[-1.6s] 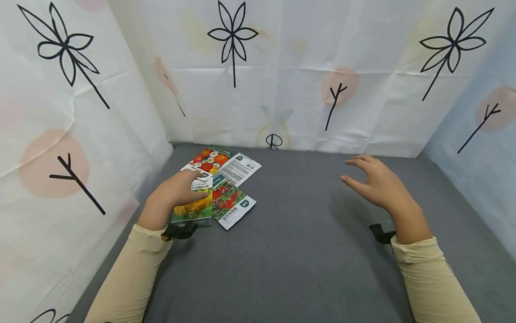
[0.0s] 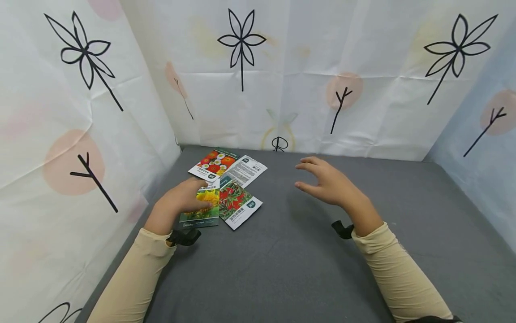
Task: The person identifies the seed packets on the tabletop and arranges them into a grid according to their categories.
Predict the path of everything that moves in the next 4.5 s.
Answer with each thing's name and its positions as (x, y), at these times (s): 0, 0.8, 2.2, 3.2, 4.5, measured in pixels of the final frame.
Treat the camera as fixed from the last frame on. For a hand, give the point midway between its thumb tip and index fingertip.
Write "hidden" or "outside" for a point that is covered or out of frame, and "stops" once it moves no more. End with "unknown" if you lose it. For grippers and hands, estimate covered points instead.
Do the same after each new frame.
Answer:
right hand: (295, 178) (270, 183) (235, 202) (231, 207) (227, 210)

